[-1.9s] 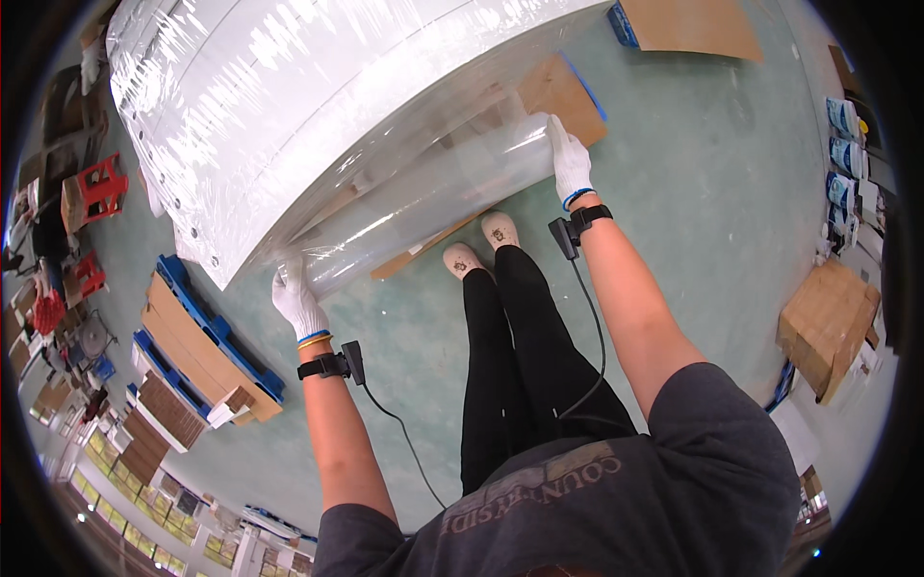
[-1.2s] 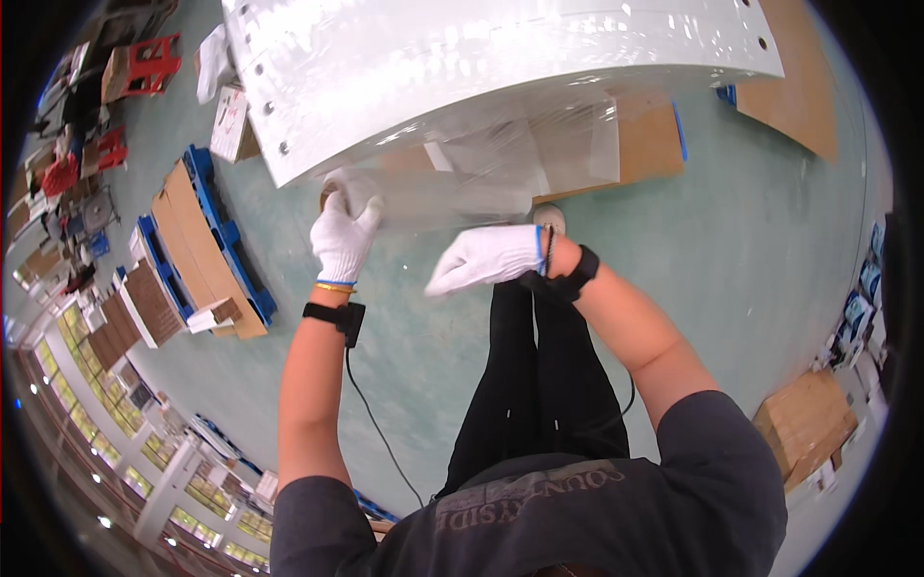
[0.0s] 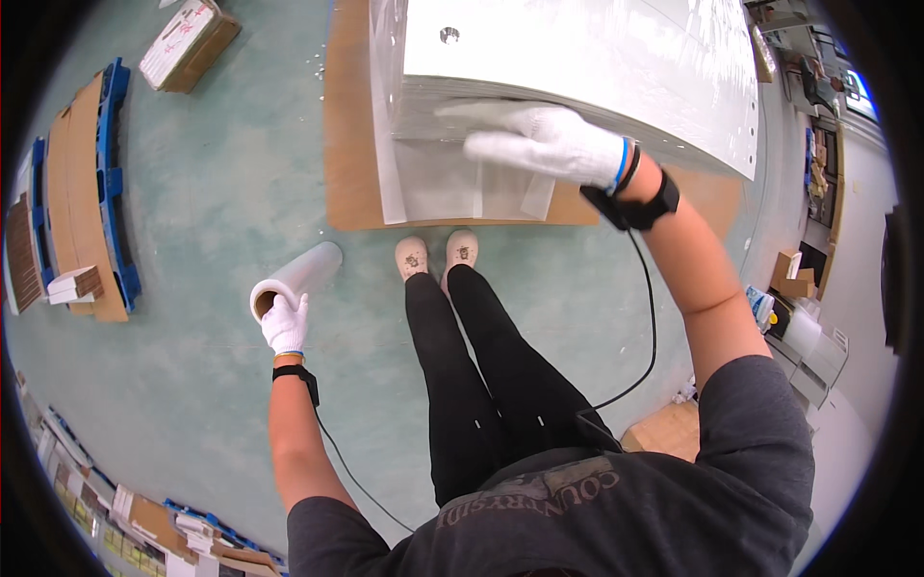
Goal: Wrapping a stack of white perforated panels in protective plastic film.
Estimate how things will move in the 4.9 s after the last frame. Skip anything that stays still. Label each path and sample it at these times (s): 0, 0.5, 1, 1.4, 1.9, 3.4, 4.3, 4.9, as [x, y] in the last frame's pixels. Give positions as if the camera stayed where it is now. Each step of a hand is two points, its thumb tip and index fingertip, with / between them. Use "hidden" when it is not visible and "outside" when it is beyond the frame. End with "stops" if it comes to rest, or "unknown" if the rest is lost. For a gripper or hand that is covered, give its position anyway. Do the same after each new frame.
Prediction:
roll of clear stretch film: [296, 280] [298, 296] [300, 303] [301, 297] [306, 293] [312, 287] [299, 317] [473, 335]
left hand: [305, 296]/[284, 305] [303, 307]/[278, 312] [323, 302]/[301, 308] [308, 312]/[288, 318] [311, 312]/[293, 317] [321, 307]/[304, 315] [310, 331]/[299, 335] [489, 358]/[497, 339]
right hand: [481, 181]/[452, 142] [668, 185]/[666, 178] [630, 145]/[632, 144] [586, 203]/[573, 194] [646, 205]/[641, 195] [588, 166]/[586, 155] [562, 284]/[558, 276] [499, 361]/[507, 292]

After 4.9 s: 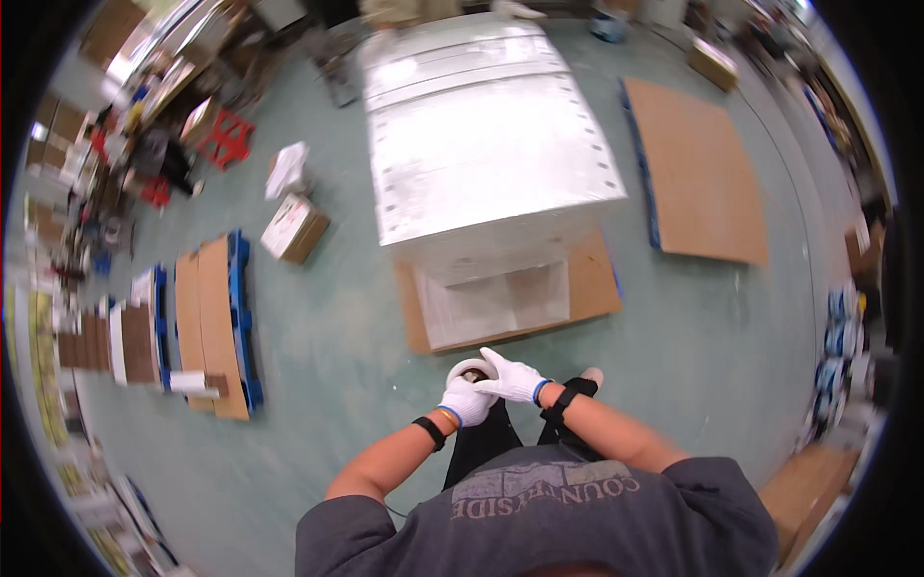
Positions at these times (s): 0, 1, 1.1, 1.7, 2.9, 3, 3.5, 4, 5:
roll of clear stretch film: [471, 378] [688, 396] [690, 395] [716, 351] [718, 285] [720, 281] [709, 260] [695, 211] [676, 138]
left hand: [491, 398]/[496, 385] [674, 332]/[667, 327] [661, 314]/[653, 309] [574, 182]/[563, 157] [514, 219]/[500, 223] [517, 187]/[502, 188] [516, 90]/[508, 72] [546, 109]/[530, 100] [565, 145]/[562, 155]
right hand: [479, 384]/[488, 349] [700, 406]/[698, 403] [702, 406]/[701, 404] [735, 373]/[732, 365] [747, 301]/[742, 292] [746, 298]/[742, 290] [736, 273]/[732, 269] [724, 221]/[720, 217] [685, 141]/[684, 142]

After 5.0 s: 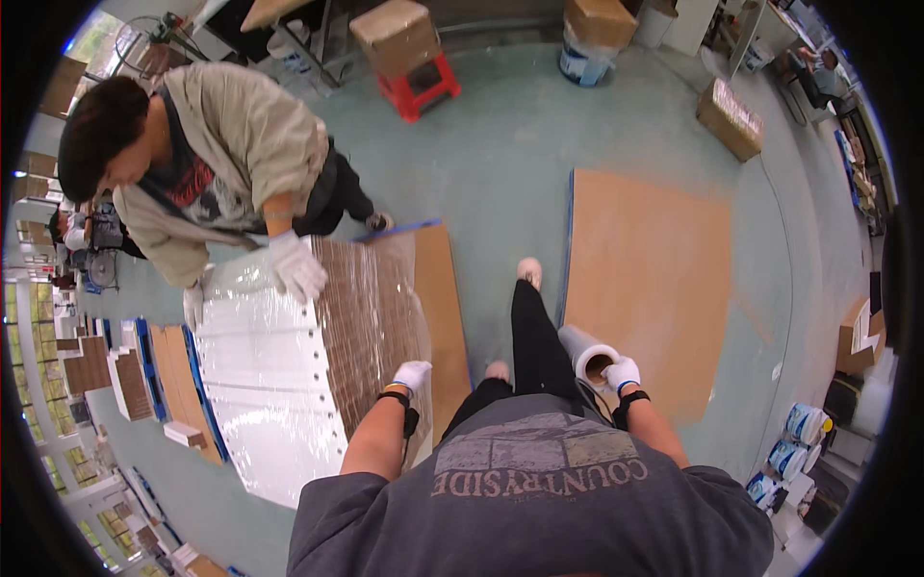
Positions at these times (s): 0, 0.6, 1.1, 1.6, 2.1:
roll of clear stretch film: [589, 356] [592, 256] [566, 195] [549, 101] [533, 88]
left hand: [421, 369]/[420, 373] [430, 290]/[428, 295] [426, 192]/[425, 198] [382, 199]/[380, 202] [402, 199]/[404, 207]
right hand: [598, 368]/[601, 362] [612, 268]/[612, 266] [585, 191]/[589, 194] [556, 102]/[560, 105] [538, 95]/[541, 94]

